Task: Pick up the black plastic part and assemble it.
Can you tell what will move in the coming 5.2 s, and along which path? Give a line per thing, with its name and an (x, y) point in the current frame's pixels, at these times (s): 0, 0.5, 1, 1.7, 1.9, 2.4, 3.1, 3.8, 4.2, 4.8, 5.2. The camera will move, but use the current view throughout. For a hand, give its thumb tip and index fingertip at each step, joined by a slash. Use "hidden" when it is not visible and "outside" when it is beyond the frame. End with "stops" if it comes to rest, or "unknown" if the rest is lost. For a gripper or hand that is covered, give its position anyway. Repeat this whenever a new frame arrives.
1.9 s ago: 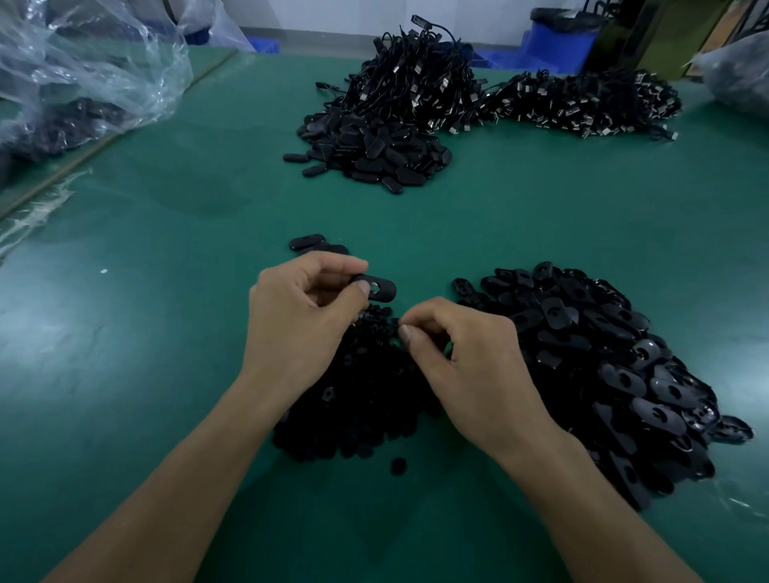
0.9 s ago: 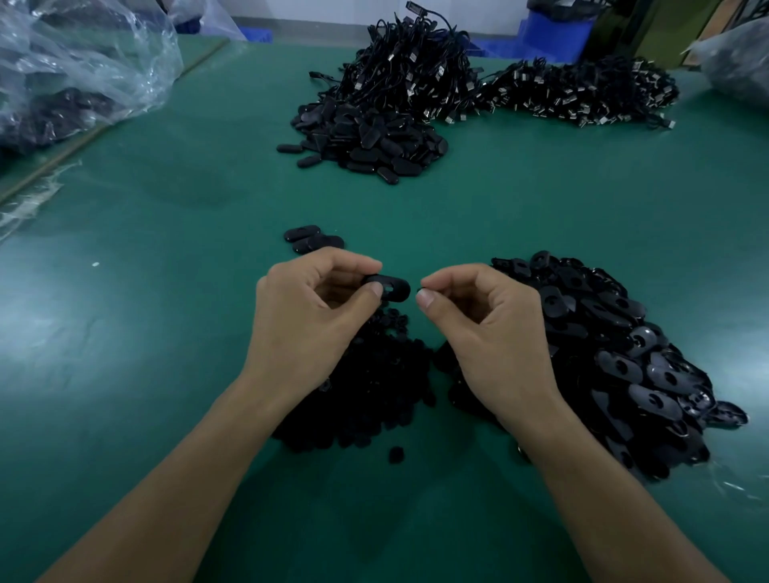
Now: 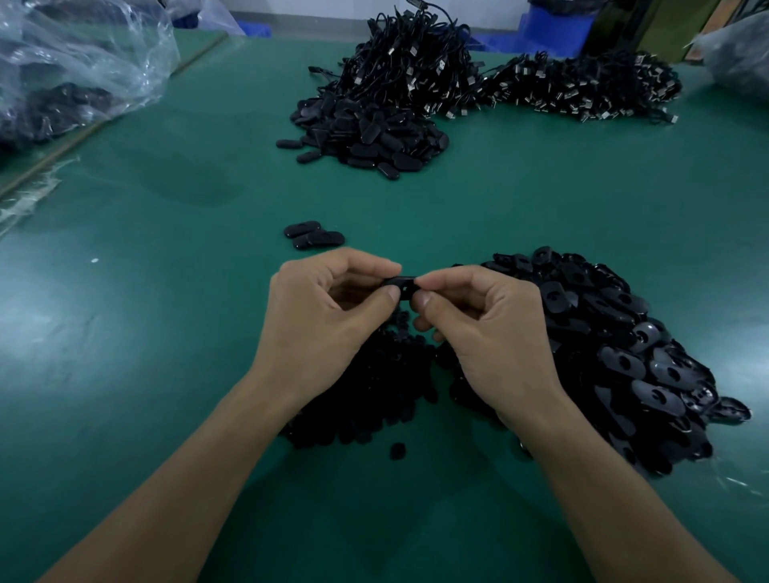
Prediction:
black oval plastic shell: (402, 287) (403, 286) (404, 296) (404, 300) (390, 307) (402, 292) (404, 294) (402, 288) (312, 216) (327, 231) (327, 233)
left hand: (396, 288)/(404, 270) (396, 284)/(400, 266) (398, 301)/(418, 283) (399, 309)/(419, 287) (399, 311)/(409, 293) (406, 300)/(411, 266) (404, 299)/(403, 277) (399, 293)/(402, 276) (310, 210)/(306, 193) (320, 212)/(304, 204) (386, 235)/(391, 240)
right hand: (414, 295)/(415, 288) (419, 287)/(424, 277) (415, 301)/(408, 296) (410, 299)/(433, 304) (415, 304)/(422, 303) (417, 298)/(405, 275) (414, 302)/(409, 300) (419, 293)/(410, 281) (472, 304)/(484, 288) (463, 303)/(469, 283) (455, 301)/(474, 291)

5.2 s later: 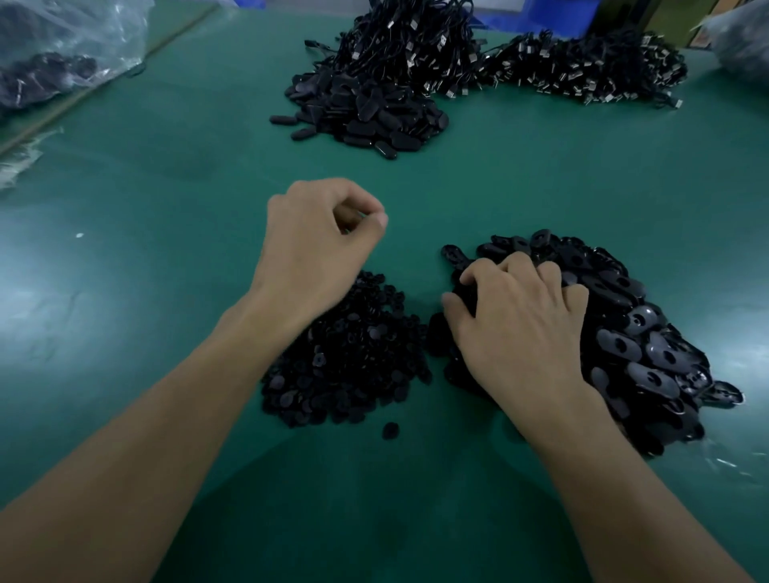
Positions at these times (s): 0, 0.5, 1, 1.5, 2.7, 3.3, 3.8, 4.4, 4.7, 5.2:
black oval plastic shell: (439, 333) (439, 333) (439, 333) (443, 334) (432, 299) stops
left hand: (382, 212)/(386, 217) (375, 237)/(382, 259) (351, 255)/(375, 265) (354, 251)/(380, 256) stops
right hand: (451, 281)/(471, 272) (454, 281)/(449, 289) (447, 287)/(451, 296) (440, 306)/(449, 308) (472, 287)/(462, 283) (466, 294)/(472, 299) (461, 296)/(467, 292) (464, 286)/(470, 287) (466, 285)/(475, 274) (480, 275)/(489, 279)

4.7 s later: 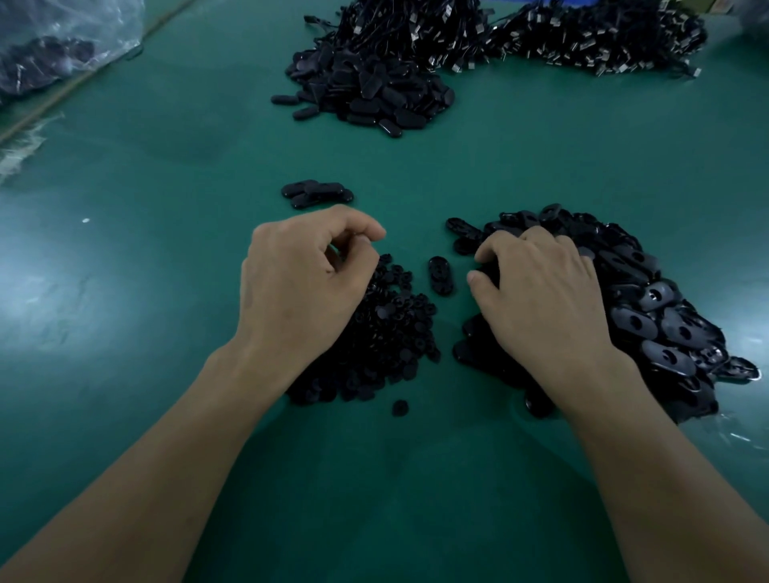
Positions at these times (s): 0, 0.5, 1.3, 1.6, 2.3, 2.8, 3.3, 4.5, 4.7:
black oval plastic shell: hidden hidden (450, 222) (427, 231) (396, 250) (401, 255) (367, 228) (374, 228) (373, 229)
left hand: (359, 232)/(385, 231) (360, 232)/(383, 229) (426, 238)/(424, 215) (410, 228)/(406, 226) (405, 244)/(397, 227) (409, 243)/(408, 229) (357, 206)/(354, 195) (365, 221)/(368, 211) (365, 220)/(368, 209)
right hand: (475, 264)/(484, 253) (489, 254)/(498, 258) (478, 204)/(464, 179) (450, 221)/(438, 209) (414, 249)/(404, 225) (426, 250)/(428, 230) (379, 303)/(388, 282) (398, 301)/(397, 300) (398, 291)/(376, 268)

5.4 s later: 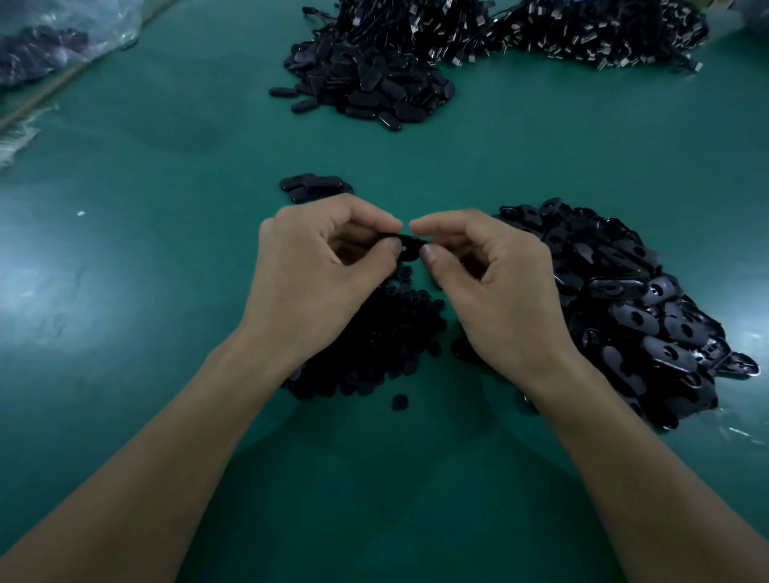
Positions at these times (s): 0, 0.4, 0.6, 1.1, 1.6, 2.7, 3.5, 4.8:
left hand: (398, 239)/(407, 225) (407, 250)/(419, 233) (408, 252)/(420, 234) (407, 265)/(426, 241) (399, 247)/(406, 228) (411, 262)/(414, 238) (411, 265)/(409, 241) (406, 261)/(409, 242)
right hand: (425, 247)/(410, 225) (415, 254)/(408, 246) (416, 250)/(426, 244) (422, 257)/(462, 266) (417, 254)/(430, 257) (415, 262)/(419, 254) (412, 263)/(413, 254) (412, 247)/(415, 251)

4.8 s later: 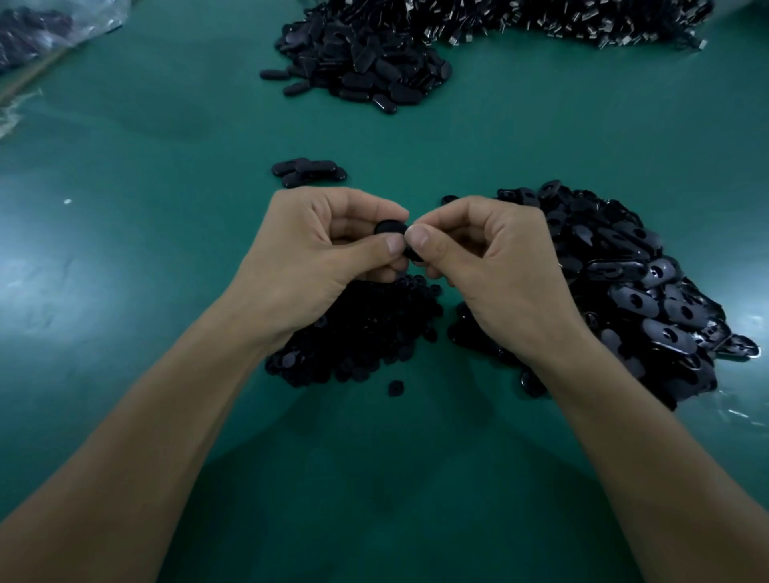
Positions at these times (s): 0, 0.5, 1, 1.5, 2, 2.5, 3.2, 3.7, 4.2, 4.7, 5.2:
black oval plastic shell: (398, 237) (396, 220) (395, 219) (406, 224) (408, 223) (405, 233) (407, 232) (405, 221) (389, 214) (405, 224) (405, 239)
left hand: (400, 245)/(403, 225) (398, 232)/(398, 214) (404, 230)/(403, 209) (399, 230)/(416, 198) (402, 232)/(419, 203) (399, 242)/(421, 218) (400, 241)/(424, 212) (397, 222)/(411, 193) (386, 216)/(396, 188) (400, 232)/(411, 204) (398, 249)/(422, 225)
right hand: (407, 230)/(409, 234) (408, 231)/(403, 215) (415, 230)/(408, 216) (414, 228)/(438, 228) (421, 227)/(454, 226) (414, 237)/(452, 241) (419, 236)/(459, 239) (432, 217)/(415, 195) (419, 222)/(413, 212) (414, 227)/(442, 220) (417, 240)/(457, 239)

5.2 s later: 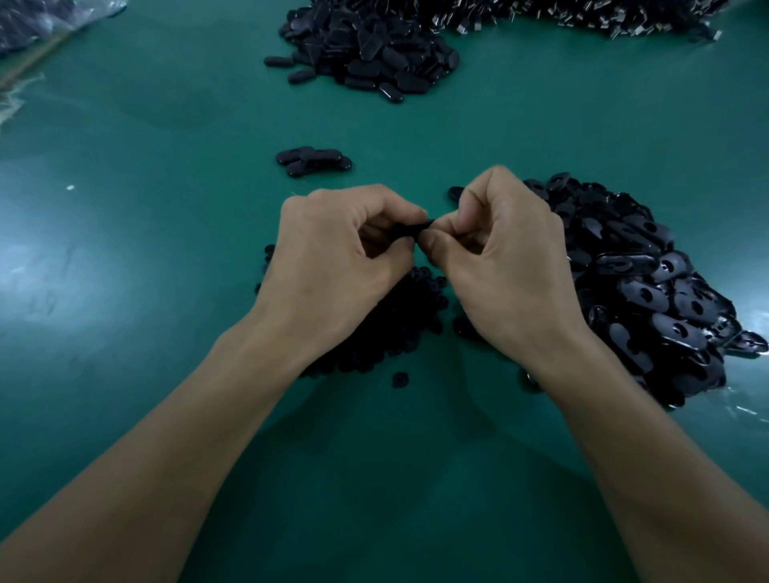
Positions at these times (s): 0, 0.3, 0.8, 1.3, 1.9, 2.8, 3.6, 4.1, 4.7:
black oval plastic shell: (412, 228) (402, 223) (404, 211) (409, 217) (410, 218) (325, 143) (334, 156) (332, 160) (329, 166)
left hand: (405, 239)/(429, 214) (405, 232)/(413, 210) (401, 213)/(404, 193) (415, 226)/(411, 210) (412, 229)/(412, 209) (321, 137)/(308, 123) (335, 139)/(330, 132) (382, 182)/(388, 186) (429, 201)/(422, 187)
right hand: (423, 230)/(465, 229) (423, 225)/(441, 238) (418, 217)/(418, 186) (414, 227)/(414, 216) (414, 229)/(422, 225) (489, 239)/(502, 219) (513, 234)/(506, 225) (506, 243)/(512, 236) (464, 197)/(466, 143)

